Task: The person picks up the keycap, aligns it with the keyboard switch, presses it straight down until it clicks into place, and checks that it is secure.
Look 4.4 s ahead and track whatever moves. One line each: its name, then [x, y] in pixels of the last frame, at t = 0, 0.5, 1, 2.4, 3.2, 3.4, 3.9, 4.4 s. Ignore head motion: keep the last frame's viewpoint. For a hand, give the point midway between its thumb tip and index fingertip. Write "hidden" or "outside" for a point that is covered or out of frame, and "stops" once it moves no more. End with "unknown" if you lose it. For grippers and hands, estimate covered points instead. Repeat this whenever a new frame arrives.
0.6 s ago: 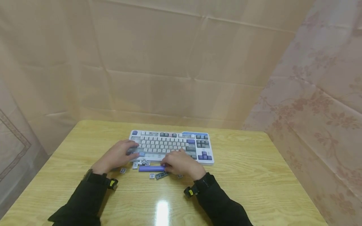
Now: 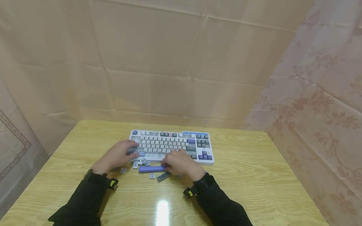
purple spacebar keycap: [153, 169] [152, 168] [157, 153] stops
left hand: [140, 150] [142, 149] [149, 152] [150, 153] stops
right hand: [164, 169] [164, 168] [167, 157] stops

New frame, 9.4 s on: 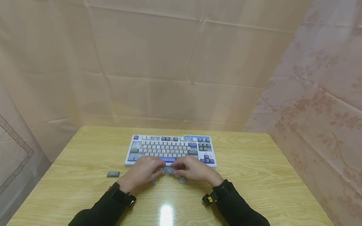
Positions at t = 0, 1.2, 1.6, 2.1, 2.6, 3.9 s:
left hand: [166, 170] [164, 174] [164, 178] [165, 178] [163, 181] [164, 175]
right hand: [172, 171] [171, 183] [171, 180] [171, 176] [170, 178] [171, 175]

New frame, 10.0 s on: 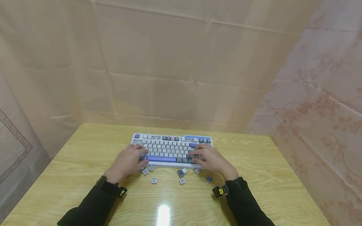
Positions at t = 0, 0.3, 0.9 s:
right hand: [191, 159] [185, 165] [179, 175]

